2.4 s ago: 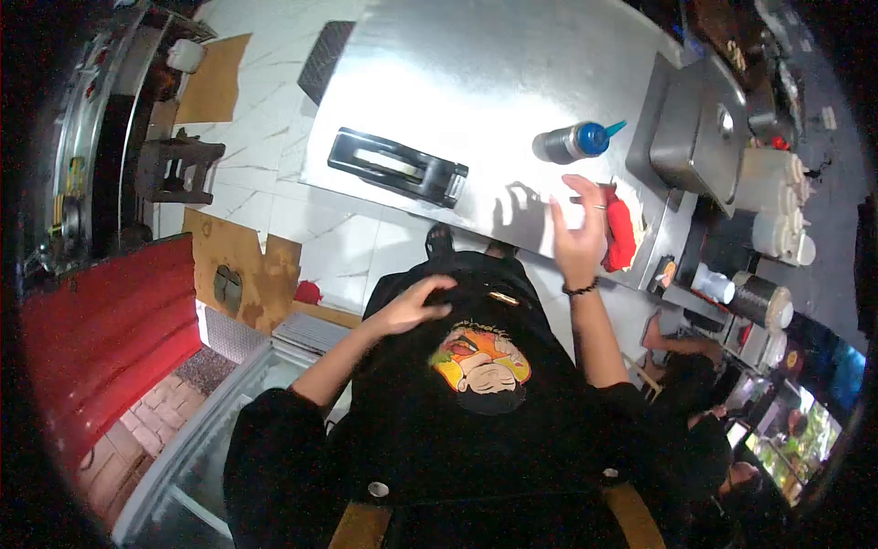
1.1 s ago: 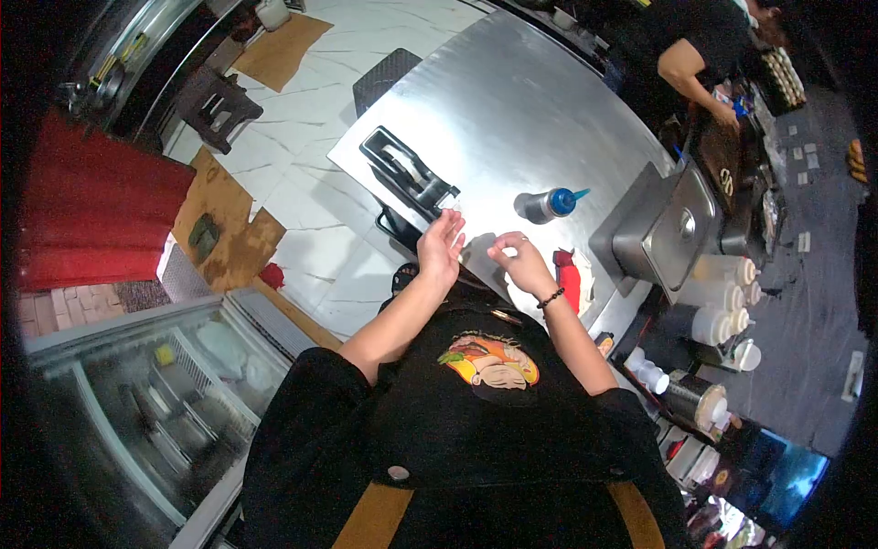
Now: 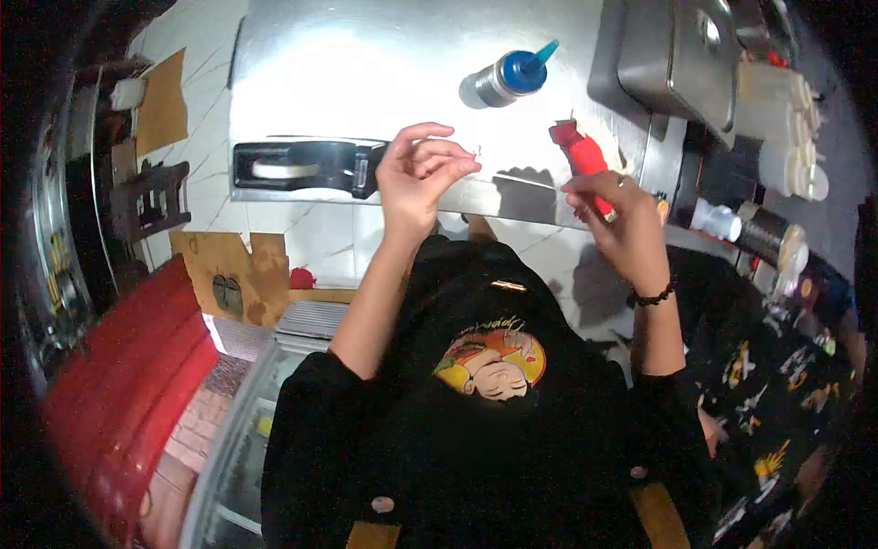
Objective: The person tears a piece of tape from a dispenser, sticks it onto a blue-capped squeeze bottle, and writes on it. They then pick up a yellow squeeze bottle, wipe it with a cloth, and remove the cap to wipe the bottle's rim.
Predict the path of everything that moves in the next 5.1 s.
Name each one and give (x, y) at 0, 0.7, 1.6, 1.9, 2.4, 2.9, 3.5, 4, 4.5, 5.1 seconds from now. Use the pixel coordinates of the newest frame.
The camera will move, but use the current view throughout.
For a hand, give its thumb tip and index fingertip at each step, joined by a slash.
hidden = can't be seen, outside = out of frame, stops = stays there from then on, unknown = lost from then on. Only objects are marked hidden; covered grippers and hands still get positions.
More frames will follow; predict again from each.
blue-capped squeeze bottle: (508, 78) (508, 78) (508, 78) (508, 78) (508, 78) (508, 78) (550, 75) (549, 77) (550, 82) (525, 79)
strip of clear tape: (521, 180) (514, 118) (528, 102) (530, 100) (493, 74) hidden hidden hidden hidden hidden
white handwritten paper label: hidden hidden hidden hidden (503, 84) (503, 84) (532, 85) (531, 86) (531, 97) (512, 94)
left hand: (469, 161)/(445, 127) (471, 102)/(467, 94) (460, 82)/(459, 74) (462, 71)/(459, 64) (466, 62)/(463, 50) (492, 50)/(493, 46) (503, 44)/(501, 44) (506, 44)/(504, 42) (521, 61)/(500, 29) (513, 110)/(487, 53)
right hand: (577, 201)/(577, 186) (563, 137)/(565, 125) (570, 125)/(566, 113) (560, 110)/(561, 100) (558, 94)/(558, 85) (559, 91)/(561, 75) (571, 93)/(580, 79) (568, 98)/(581, 86) (566, 98)/(577, 73) (561, 88)/(556, 73)

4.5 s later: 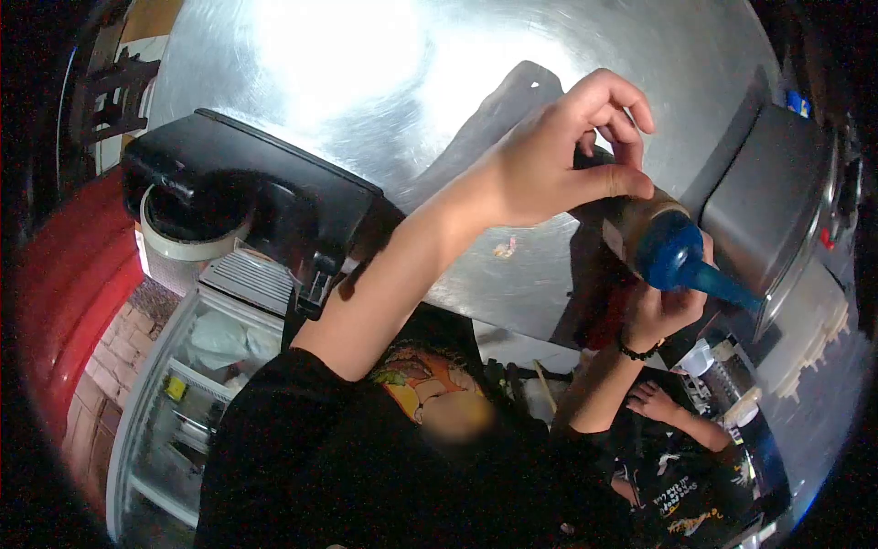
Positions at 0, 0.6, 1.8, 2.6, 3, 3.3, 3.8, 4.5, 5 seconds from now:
blue-capped squeeze bottle: (653, 236) (618, 212) hidden hidden hidden hidden hidden hidden hidden
white handwritten paper label: (613, 236) (595, 227) hidden hidden hidden hidden hidden hidden hidden
left hand: (644, 193)/(647, 118) (582, 251)/(607, 152) unknown

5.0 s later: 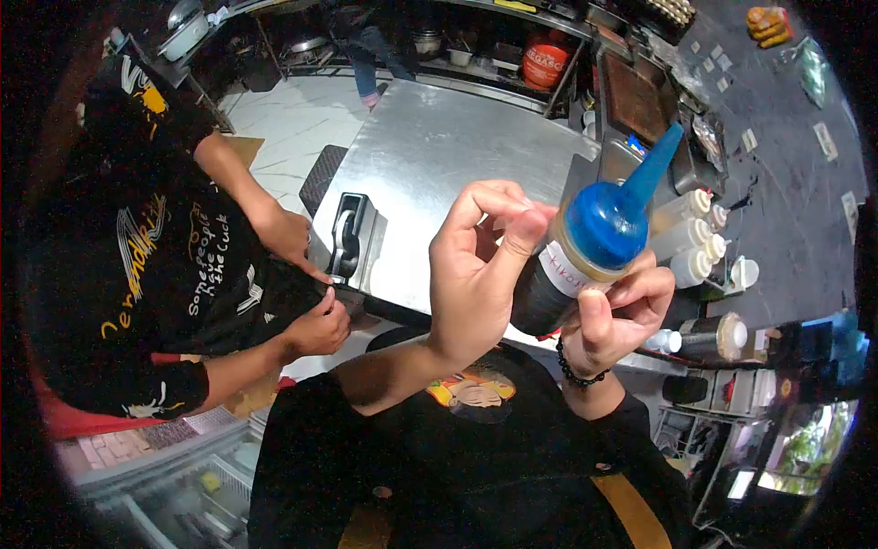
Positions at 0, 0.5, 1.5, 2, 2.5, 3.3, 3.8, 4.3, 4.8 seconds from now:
blue-capped squeeze bottle: (582, 257) (575, 254) (581, 289) (542, 230) (471, 198) (503, 213) (522, 164) (536, 161) (542, 186)
strip of clear tape: (551, 231) (557, 234) (561, 257) hidden hidden hidden hidden hidden hidden
white handwritten paper label: (564, 270) (561, 266) (575, 301) (517, 246) (458, 217) (481, 229) (521, 180) (533, 169) (533, 191)
left hand: (537, 219)/(530, 219) (549, 207)/(519, 176) (551, 225)/(544, 212) (556, 334)/(511, 170) (513, 268)/(470, 167) (527, 299)/(532, 195) (548, 217)/(495, 119) (550, 209)/(514, 114) (520, 177)/(530, 142)
right hand: (579, 289)/(623, 292) (572, 285)/(619, 284) (591, 322)/(625, 302) (529, 269)/(588, 258) (536, 218)/(544, 181) (566, 224)/(564, 173) (552, 191)/(566, 129) (554, 201)/(568, 135) (535, 220)/(565, 150)

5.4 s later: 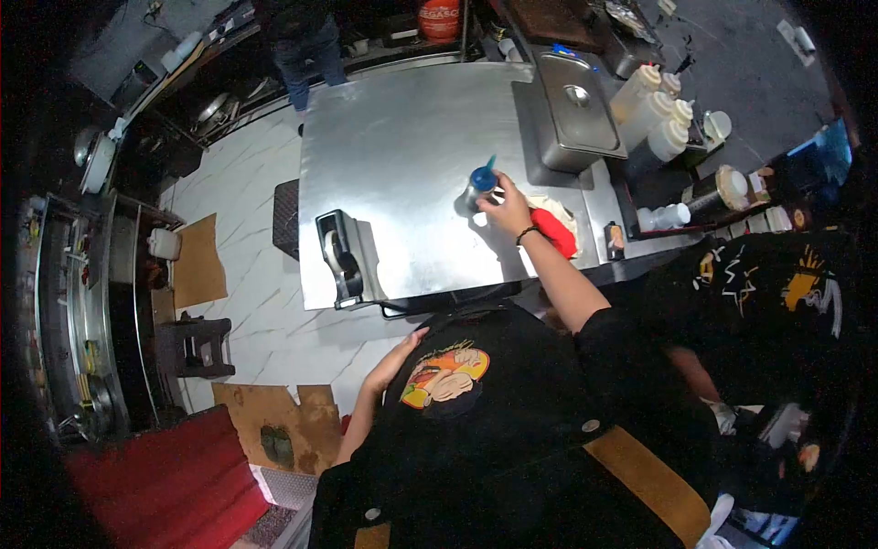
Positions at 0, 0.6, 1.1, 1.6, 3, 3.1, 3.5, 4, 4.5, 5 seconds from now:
yellow squeeze bottle: (737, 184) (737, 184) (737, 184) (737, 184) (737, 184) (737, 184) (740, 177) (790, 170) (674, 171) (624, 205)
red and white cloth: (554, 228) (554, 228) (554, 228) (554, 228) (560, 235) (577, 226) (575, 202) (570, 208) stops
left hand: (416, 333)/(428, 333) (399, 395)/(393, 396) (404, 360)/(402, 354) (465, 357)/(456, 346) (559, 232)/(570, 226) (573, 225)/(586, 212) (618, 228)/(619, 213) (726, 210)/(719, 196) (703, 186)/(673, 159) (657, 241)/(600, 172)
right hand: (479, 201)/(490, 173) (475, 253)/(476, 237) (466, 270)/(463, 269) (550, 252)/(556, 225) (699, 214)/(704, 212) (728, 201)/(734, 197) (739, 175)/(747, 174) (803, 209)/(817, 200) (699, 245)/(713, 225) (645, 213)/(664, 167)

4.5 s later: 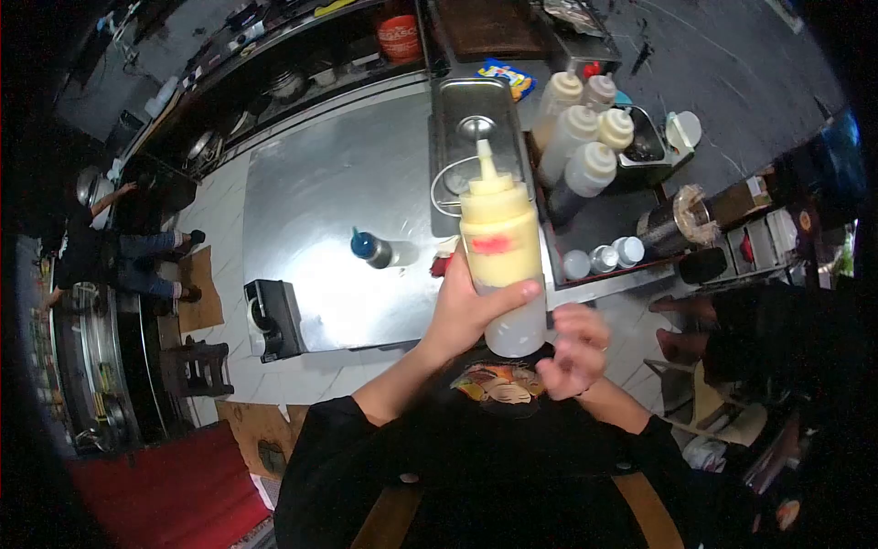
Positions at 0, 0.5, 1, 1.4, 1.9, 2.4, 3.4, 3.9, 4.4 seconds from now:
yellow squeeze bottle: (502, 258) (353, 343) (290, 401) (290, 362) (313, 354) (336, 340) (334, 395) (324, 396) (346, 384)
red and white cloth: (443, 259) (443, 259) (443, 259) (443, 259) (461, 261) (326, 337) (427, 349) (361, 371) (374, 366)
left hand: (536, 286)/(509, 237) (363, 396)/(348, 297) (276, 456)/(287, 347) (288, 407)/(289, 324) (301, 398)/(313, 319) (330, 393)/(346, 313) (291, 426)/(362, 406) (289, 430)/(358, 392) (330, 423)/(365, 367)
right hand: (535, 360)/(554, 340) (354, 363)/(376, 309) (291, 424)/(297, 385) (318, 360)/(344, 316) (458, 265)/(462, 254) (317, 339)/(337, 296) (387, 352)/(386, 290) (348, 401)/(364, 299) (366, 369)/(355, 293)

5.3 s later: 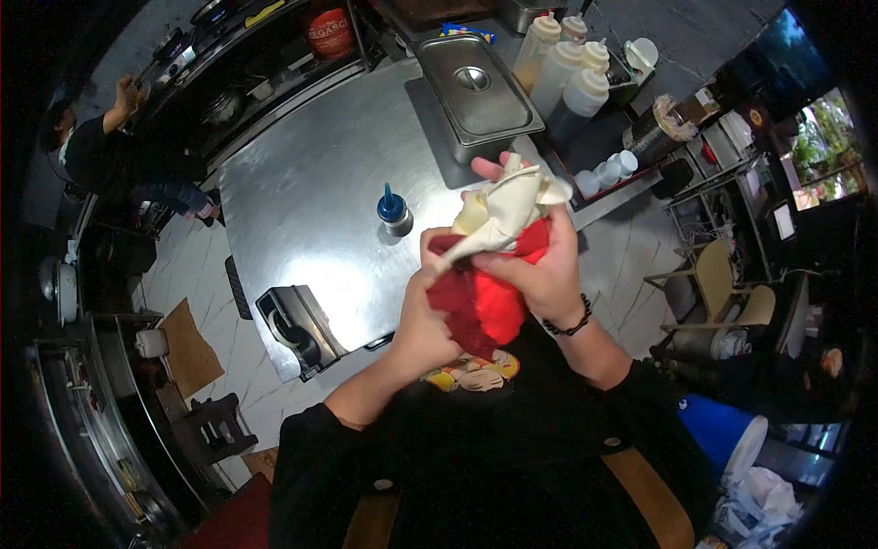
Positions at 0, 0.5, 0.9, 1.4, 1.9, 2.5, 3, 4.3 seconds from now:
yellow squeeze bottle: (473, 226) (495, 287) (443, 204) (470, 255) (450, 252) (430, 259) (466, 275) (453, 315)
red and white cloth: (491, 261) (555, 244) (471, 253) (530, 230) (522, 231) (483, 277) (489, 232) (469, 245)
left hand: (507, 318)/(466, 240) (501, 345)/(499, 242) (486, 297)/(442, 222) (485, 317)/(448, 209) (408, 287)/(439, 218) (474, 309)/(404, 203) (490, 300)/(448, 234) (472, 345)/(376, 209)
right hand: (485, 250)/(510, 161) (529, 201)/(493, 177) (448, 248)/(484, 151) (520, 190)/(478, 185) (535, 200)/(495, 184) (461, 274)/(432, 239) (481, 239)/(457, 228) (456, 240)/(441, 203)

